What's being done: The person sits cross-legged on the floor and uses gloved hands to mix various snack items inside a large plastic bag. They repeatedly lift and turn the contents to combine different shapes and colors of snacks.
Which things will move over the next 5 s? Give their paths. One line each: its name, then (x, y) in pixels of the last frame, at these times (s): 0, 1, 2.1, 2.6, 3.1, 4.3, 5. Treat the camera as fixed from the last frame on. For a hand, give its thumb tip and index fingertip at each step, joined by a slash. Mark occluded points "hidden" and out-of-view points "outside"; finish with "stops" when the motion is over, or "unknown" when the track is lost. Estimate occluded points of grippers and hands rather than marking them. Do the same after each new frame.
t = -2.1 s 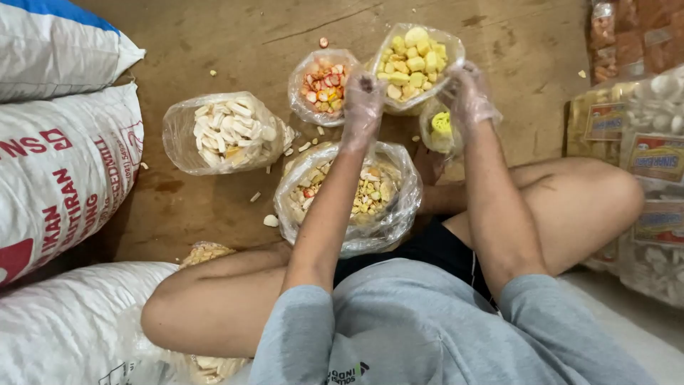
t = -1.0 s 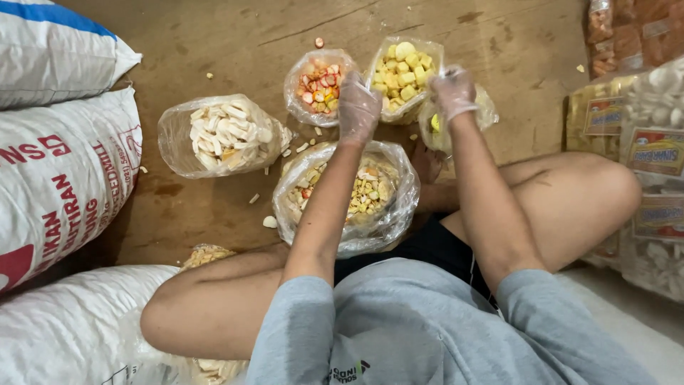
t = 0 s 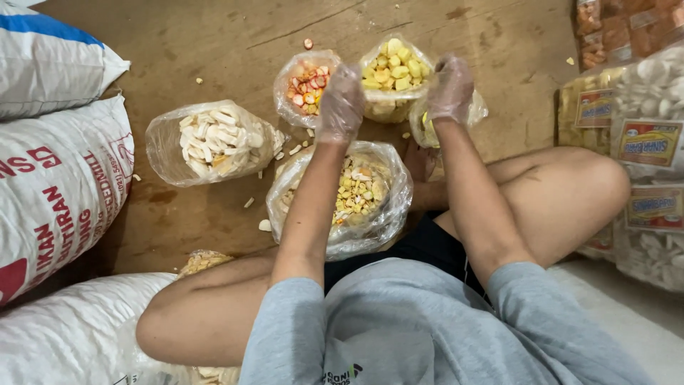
clear plastic bag of pale yellow snacks: (393, 77) (390, 82) (394, 80) (400, 77) (398, 76) (400, 80) (384, 97)
left hand: (341, 84)/(341, 83) (350, 79)/(356, 77) (352, 66)/(358, 62) (361, 64)/(363, 62) (348, 59)/(350, 49) (365, 72)/(350, 94) (330, 209)/(330, 206)
right hand: (449, 75)/(437, 76) (427, 70)/(432, 69) (453, 70)/(459, 60) (464, 57)/(476, 45) (479, 55)/(466, 56) (468, 51)/(473, 43) (342, 205)/(350, 199)

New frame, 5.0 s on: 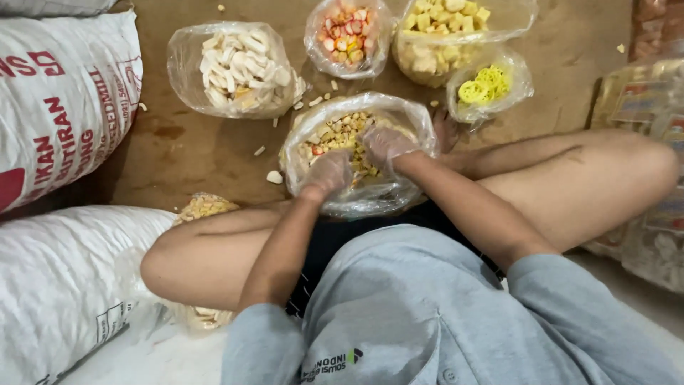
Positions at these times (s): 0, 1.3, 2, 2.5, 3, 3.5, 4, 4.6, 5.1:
handful of pale yellow snack chunks: hidden hidden (358, 141) (360, 117) (360, 107) (464, 10) (478, 12) hidden hidden
left hand: (349, 166)/(348, 164) (337, 152)/(335, 155) (339, 141)/(332, 142) (322, 98)/(344, 107) (303, 89)/(337, 94) outside (480, 1)/outside (422, 26)/outside (426, 38)/(386, 30)
right hand: (364, 162)/(373, 158) (347, 142)/(359, 145) (355, 160)/(356, 146) (376, 112)/(361, 99) (386, 90)/(362, 81) outside outside (444, 65)/(457, 11) outside

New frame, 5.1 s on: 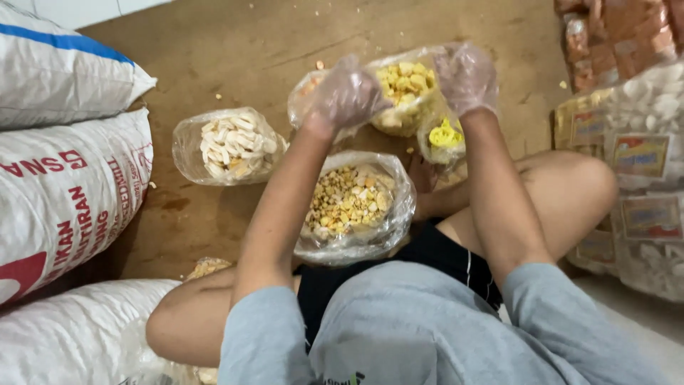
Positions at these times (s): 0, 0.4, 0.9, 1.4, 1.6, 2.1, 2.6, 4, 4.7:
left hand: (382, 98)/(348, 96) (342, 175)/(341, 170) (328, 203)/(321, 194) (338, 209)/(329, 200) (334, 211)/(335, 213) (319, 185)/(333, 198) (325, 189)/(327, 189) (335, 191)/(327, 175) (325, 181)/(329, 182)
right hand: (439, 50)/(437, 57) (345, 160)/(352, 160) (371, 177)/(369, 172) (355, 206)/(354, 194) (344, 213)/(350, 201) (340, 187)/(347, 191) (345, 172)/(345, 176) (347, 183)/(341, 168) (342, 175)/(337, 176)

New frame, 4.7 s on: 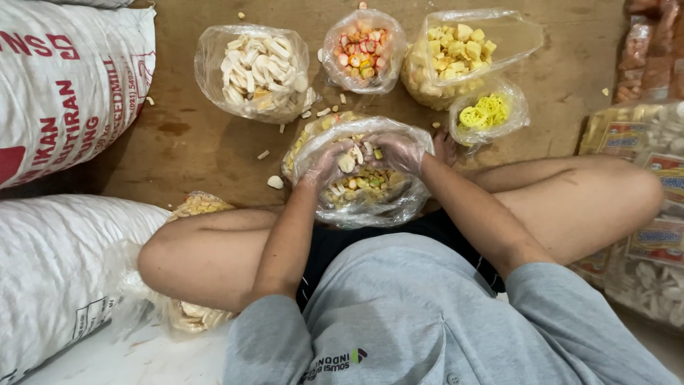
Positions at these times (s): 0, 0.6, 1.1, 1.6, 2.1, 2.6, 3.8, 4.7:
handful of white oval crackers: (352, 157) (347, 148) (325, 119) (250, 58) (249, 62) hidden hidden hidden
small yellow snack piece: (377, 154) (376, 145) (350, 122) (275, 60) (288, 56) (306, 50) hidden hidden
left hand: (352, 142)/(354, 144) (346, 139)/(347, 131) (324, 104)/(333, 98) (231, 37)/(241, 37) (228, 40)/(237, 38) (211, 22)/(241, 13) (397, 74)/(384, 80) (353, 161)/(349, 159)
right hand: (369, 140)/(362, 140) (361, 131)/(362, 129) (331, 102)/(328, 102) (268, 61)/(256, 42) (269, 68)/(255, 41) (295, 35)/(280, 24) (532, 8)/(511, 20) (375, 163)/(373, 156)

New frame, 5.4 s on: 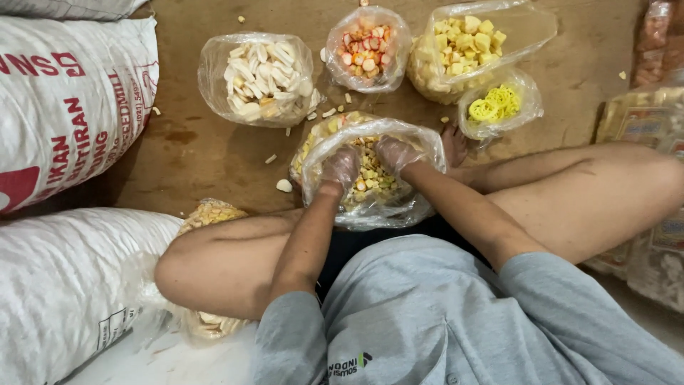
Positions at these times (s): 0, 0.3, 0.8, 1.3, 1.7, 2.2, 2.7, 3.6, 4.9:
handful of small yellow snack pieces: hidden hidden hidden hidden hidden hidden hidden (371, 157) (485, 35)
left hand: (357, 161)/(353, 159) (359, 154)/(356, 153) (323, 140)/(328, 139) (345, 162)/(347, 157) (358, 147)/(358, 147) (346, 165)/(345, 162) (348, 173)/(348, 176) (358, 163)/(357, 160) (467, 33)/(469, 42)
right hand: (379, 159)/(384, 158) (378, 158)/(376, 152) (371, 146)/(374, 145) (376, 147)/(375, 143) (371, 141)/(377, 143) (369, 158)/(368, 153) (367, 154)/(373, 154) (372, 156)/(370, 160) (535, 35)/(489, 32)

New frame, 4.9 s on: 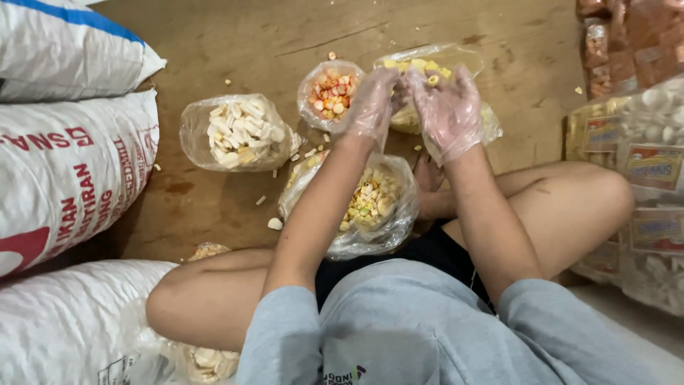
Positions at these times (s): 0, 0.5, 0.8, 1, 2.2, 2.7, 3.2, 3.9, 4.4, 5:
left hand: (402, 73)/(405, 80) (416, 47)/(409, 55) (411, 74)/(416, 71) (391, 107)/(391, 102) (390, 70)/(388, 78) (417, 86)/(410, 64) (404, 80)/(400, 78) (343, 198)/(334, 184) (334, 197)/(330, 185) (329, 190)/(328, 188)
right hand: (459, 68)/(426, 69) (501, 69)/(457, 72) (441, 59)/(439, 67) (426, 95)/(411, 77) (462, 84)/(472, 90) (437, 105)/(452, 89) (456, 58)/(460, 78) (359, 195)/(371, 194) (349, 184)/(359, 183) (345, 179)/(355, 177)

